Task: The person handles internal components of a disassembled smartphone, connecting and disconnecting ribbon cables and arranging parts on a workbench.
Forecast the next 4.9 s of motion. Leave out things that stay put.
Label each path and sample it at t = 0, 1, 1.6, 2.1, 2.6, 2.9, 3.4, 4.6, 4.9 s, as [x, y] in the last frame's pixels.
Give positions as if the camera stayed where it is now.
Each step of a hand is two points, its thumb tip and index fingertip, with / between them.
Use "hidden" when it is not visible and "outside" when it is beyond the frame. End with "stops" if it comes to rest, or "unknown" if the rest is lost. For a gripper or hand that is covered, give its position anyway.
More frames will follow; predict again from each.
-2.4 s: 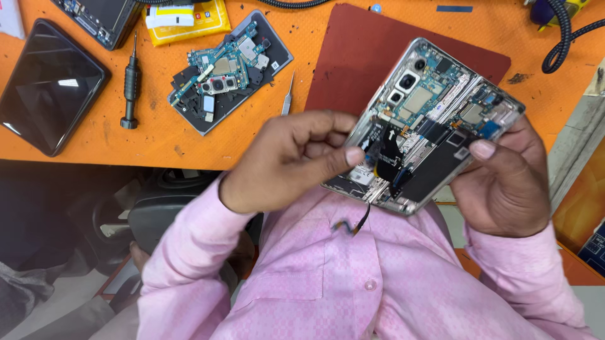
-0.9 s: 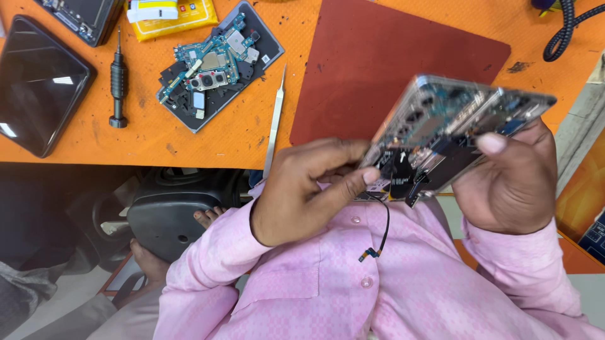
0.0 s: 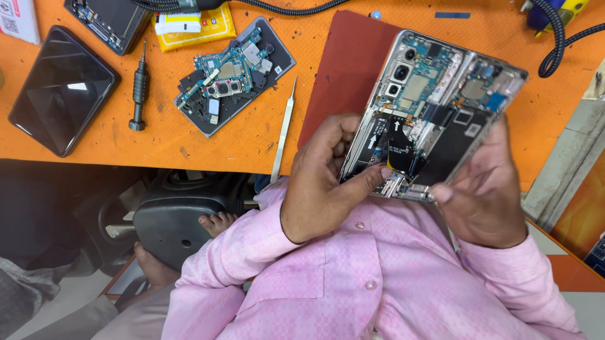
foldable smartphone with exposed internals: [430, 121] [401, 241] [426, 214] [413, 167] [407, 174] [404, 171] stops
left hand: [387, 170]/[376, 132] [364, 224]/[383, 195] [384, 201]/[385, 180] [395, 162]/[398, 143] [396, 172]/[399, 152] [395, 170]/[398, 150] [393, 167]/[396, 149] [391, 163]/[393, 147] [391, 163]/[394, 147]
right hand: [434, 187]/[466, 94] [407, 187]/[370, 175] [433, 151]/[395, 178] [466, 164]/[490, 145] [442, 156]/[448, 145] [443, 153]/[446, 141] [439, 151]/[442, 140] [451, 135]/[437, 134] [453, 134]/[437, 135]

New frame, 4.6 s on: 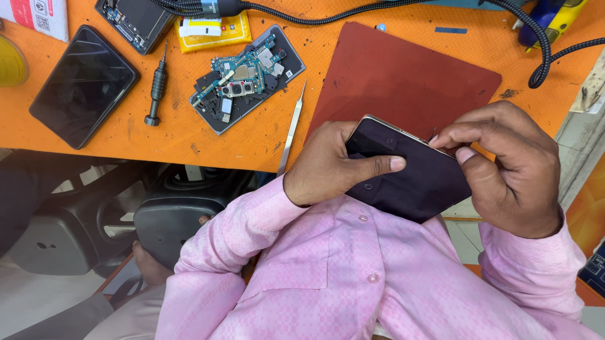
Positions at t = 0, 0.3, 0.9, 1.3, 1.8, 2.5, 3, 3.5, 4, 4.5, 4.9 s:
foldable smartphone with exposed internals: [408, 172] [407, 173] [407, 172] [408, 173] [407, 172] [408, 170] [408, 170] [408, 170] [414, 153] [419, 138] [407, 139]
left hand: [398, 168]/[400, 152] [398, 167]/[401, 153] [399, 166]/[403, 154] [400, 168]/[403, 154] [399, 167]/[403, 154] [399, 165]/[402, 151] [400, 165]/[403, 151] [399, 164]/[402, 150] [388, 146]/[396, 127] [392, 131]/[393, 117] [373, 116]/[398, 105]
right hand: [456, 142]/[442, 141] [459, 141]/[443, 142] [458, 138]/[444, 140] [458, 138]/[444, 140] [457, 139]/[442, 140] [459, 138]/[443, 138] [461, 137]/[443, 138] [459, 138]/[443, 138] [547, 163]/[490, 123] [482, 173]/[446, 118] [459, 161]/[446, 114]

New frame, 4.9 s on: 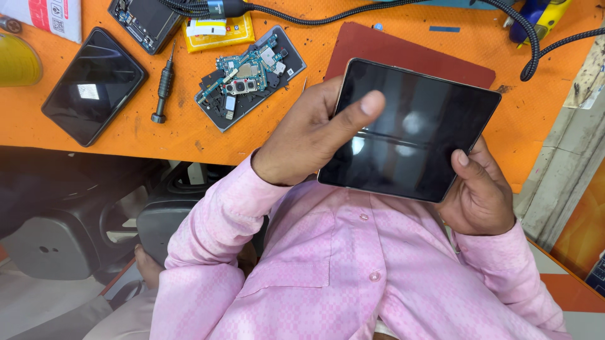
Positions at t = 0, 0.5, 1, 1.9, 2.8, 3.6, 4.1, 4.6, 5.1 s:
foldable smartphone with exposed internals: [406, 130] [437, 98] [430, 92] [410, 135] [410, 124] [404, 118] [411, 110] [402, 126] [384, 156]
left hand: [374, 103]/[398, 97] [354, 183]/[375, 110] [376, 143]/[374, 106] [358, 137]/[366, 140] [359, 109]/[367, 109] [347, 110]/[350, 93] [348, 115]/[351, 90] [350, 122]/[350, 104] [340, 140]/[350, 124]
right hand: [458, 152]/[445, 109] [479, 150]/[471, 93] [462, 162]/[467, 115] [470, 160]/[449, 133] [451, 151]/[442, 132] [487, 133]/[447, 128] [481, 143]/[459, 133] [482, 132]/[441, 121] [430, 186]/[432, 176]

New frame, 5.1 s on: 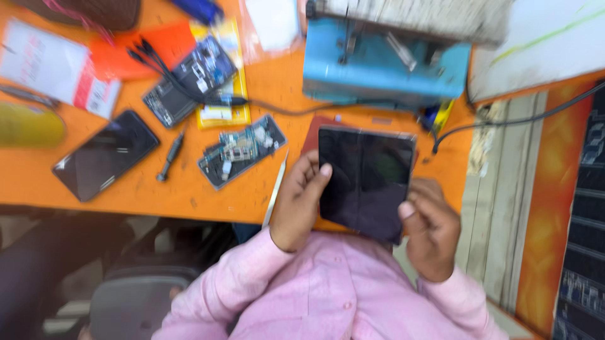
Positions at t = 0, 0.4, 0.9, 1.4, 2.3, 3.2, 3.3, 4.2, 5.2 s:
foldable smartphone with exposed internals: [364, 181] [335, 244] [356, 161] [354, 156] [358, 169] [356, 168] [356, 168] [360, 176] [362, 183]
left hand: [327, 168]/[335, 156] [332, 217]/[354, 218] [352, 151]/[407, 153] [345, 150]/[390, 157] [362, 163]/[388, 174] [365, 164]/[393, 137] [366, 161]/[393, 136] [364, 153]/[396, 139] [368, 157]/[403, 145]
right hand: [403, 206]/[404, 199] [346, 265]/[352, 236] [409, 174]/[418, 160] [387, 159]/[396, 145] [381, 154]/[385, 147] [358, 182]/[364, 168] [359, 182]/[365, 170] [362, 189]/[366, 177] [367, 197]/[371, 182]

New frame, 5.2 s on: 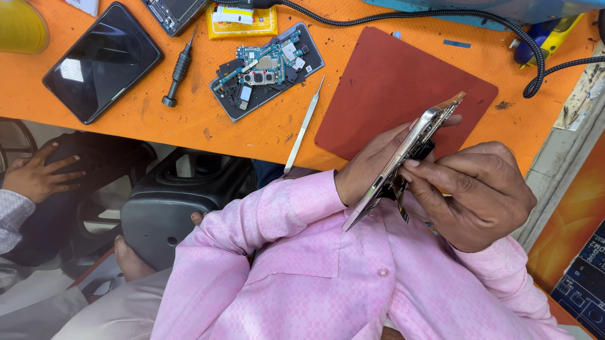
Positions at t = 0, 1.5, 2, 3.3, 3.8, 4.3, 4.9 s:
foldable smartphone with exposed internals: [402, 159] [422, 199] [417, 191] [427, 184] [428, 120] [419, 101] [423, 104]
left hand: [415, 128]/[454, 118] [424, 171]/[423, 182] [433, 172]/[447, 186] [428, 157]/[447, 154] [383, 102]/[371, 71] [374, 100]/[357, 68] [367, 118]/[359, 63]
right hand: [407, 175]/[418, 159] [438, 206]/[429, 166] [445, 208]/[439, 127] [459, 168]/[474, 122] [461, 189]/[499, 172] [461, 141]/[485, 137] [464, 150]/[478, 144]

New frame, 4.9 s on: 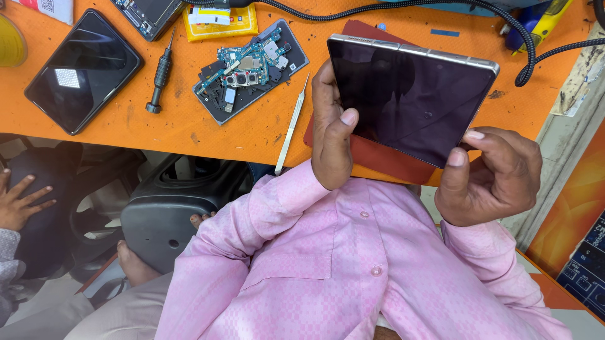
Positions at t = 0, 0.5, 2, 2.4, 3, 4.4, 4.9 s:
foldable smartphone with exposed internals: [409, 99] [411, 96] [409, 99] [410, 99] [409, 100] [352, 123] [371, 127]

